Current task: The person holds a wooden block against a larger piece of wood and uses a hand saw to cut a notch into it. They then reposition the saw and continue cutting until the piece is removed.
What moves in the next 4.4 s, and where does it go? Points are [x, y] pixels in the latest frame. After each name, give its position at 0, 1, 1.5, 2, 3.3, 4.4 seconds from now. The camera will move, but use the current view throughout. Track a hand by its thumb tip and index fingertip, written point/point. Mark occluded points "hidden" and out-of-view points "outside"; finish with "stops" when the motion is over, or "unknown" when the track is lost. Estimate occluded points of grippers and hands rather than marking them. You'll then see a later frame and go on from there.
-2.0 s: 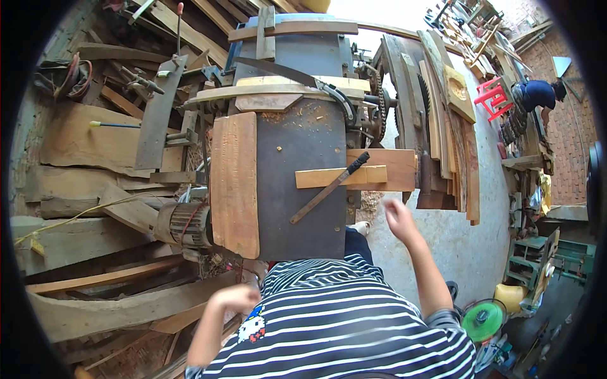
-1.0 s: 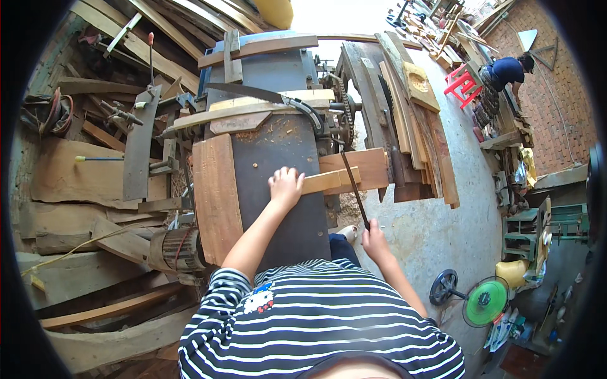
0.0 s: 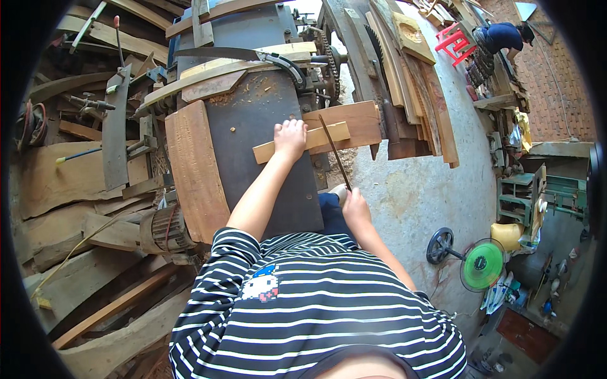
thin hand saw with black handle: [341, 169] [341, 182] [336, 174] [345, 185] [343, 176] [339, 154]
right hand: [348, 191]/[351, 194] [344, 204]/[346, 202] [343, 203]/[346, 198] [351, 215]/[354, 209] [353, 210]/[358, 209] [353, 188]/[356, 182]

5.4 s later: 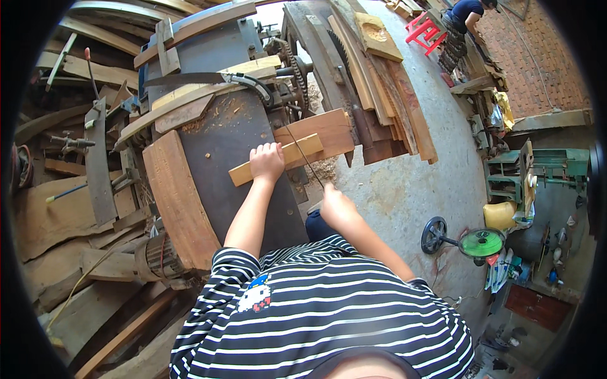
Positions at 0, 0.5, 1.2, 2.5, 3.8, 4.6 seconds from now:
thin hand saw with black handle: [313, 171] [324, 191] [328, 195] [311, 164] [349, 177] [289, 206]
light rectangular wooden block: [276, 159] [277, 159] [276, 162] [284, 172] [282, 164] [280, 156]
left hand: [279, 145]/[275, 150] [280, 145]/[275, 151] [284, 150]/[277, 153] [294, 163]/[288, 163] [287, 154]/[282, 155] [284, 143]/[278, 149]
right hand: [328, 200]/[330, 193] [334, 216]/[339, 216] [340, 220]/[345, 218] [319, 191]/[325, 189] [349, 204]/[350, 198] [310, 218]/[306, 209]

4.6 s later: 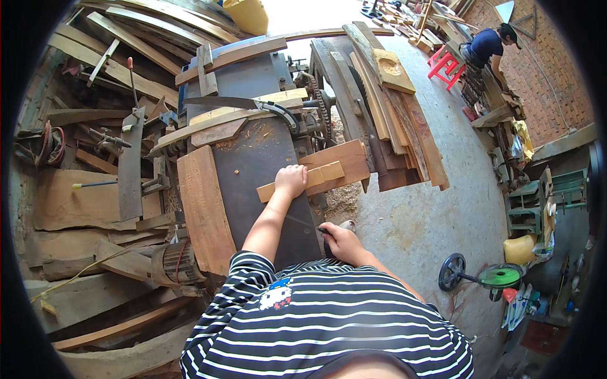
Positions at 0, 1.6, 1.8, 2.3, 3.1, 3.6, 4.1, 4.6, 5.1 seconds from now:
thin hand saw with black handle: [305, 225] [306, 222] [361, 222] [357, 178] [336, 209] [326, 181] [327, 179] [337, 205] [337, 215]
right hand: [324, 237]/[321, 228] [348, 228]/[355, 213] [353, 224]/[362, 210] [354, 213]/[358, 207] [342, 234]/[347, 229] [331, 208]/[336, 205] [332, 208]/[337, 204] [340, 231]/[345, 227] [341, 239]/[345, 233]

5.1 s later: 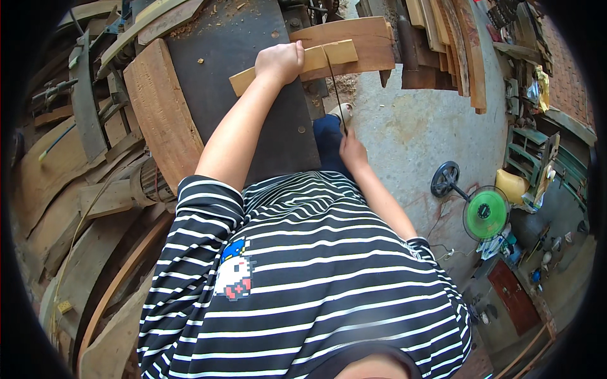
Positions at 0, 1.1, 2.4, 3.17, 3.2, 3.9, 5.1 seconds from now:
thin hand saw with black handle: [339, 104] [342, 111] [341, 93] [381, 117] [380, 114] [366, 51] [332, 88]
left hand: [300, 44]/[292, 58] [298, 43]/[289, 55] [302, 44]/[295, 56] [306, 48]/[298, 48] [309, 50]/[300, 45] [317, 67]/[303, 43] [303, 49]/[297, 50]
right hand: [342, 134]/[347, 128] [347, 140]/[351, 135] [346, 128]/[350, 118] [361, 134]/[365, 134] [362, 126]/[366, 127] [356, 66]/[360, 67] [338, 111]/[341, 107]

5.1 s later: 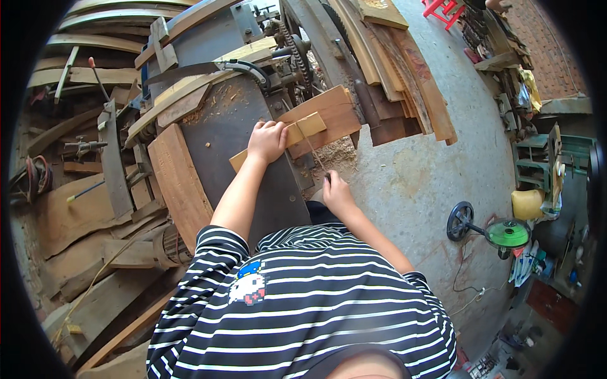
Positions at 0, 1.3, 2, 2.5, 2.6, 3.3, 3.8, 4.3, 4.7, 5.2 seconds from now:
thin hand saw with black handle: [317, 158] [316, 157] [317, 160] [310, 148] [318, 163] [321, 160] [321, 160] [318, 156] [309, 138] [305, 131]
right hand: [325, 178]/[327, 174] [326, 179]/[328, 177] [327, 183]/[329, 181] [320, 171]/[323, 170] [327, 183]/[331, 181] [331, 181]/[333, 177] [332, 185]/[334, 180] [326, 174]/[328, 170] [314, 156]/[318, 153] [315, 155]/[318, 153]

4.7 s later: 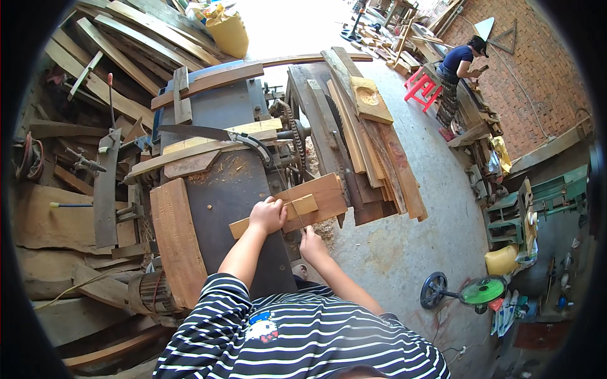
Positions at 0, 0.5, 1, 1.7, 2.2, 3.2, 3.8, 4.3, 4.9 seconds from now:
thin hand saw with black handle: [300, 216] [297, 210] [296, 210] [304, 231] [308, 241] [293, 214] [297, 210] [297, 209] [295, 205]
right hand: [303, 233]/[306, 230] [304, 231]/[307, 230] [303, 231]/[306, 231] [311, 254]/[313, 253] [315, 264]/[316, 262] [301, 236]/[306, 232] [305, 233]/[309, 230] [309, 233]/[311, 229] [302, 226]/[307, 226]

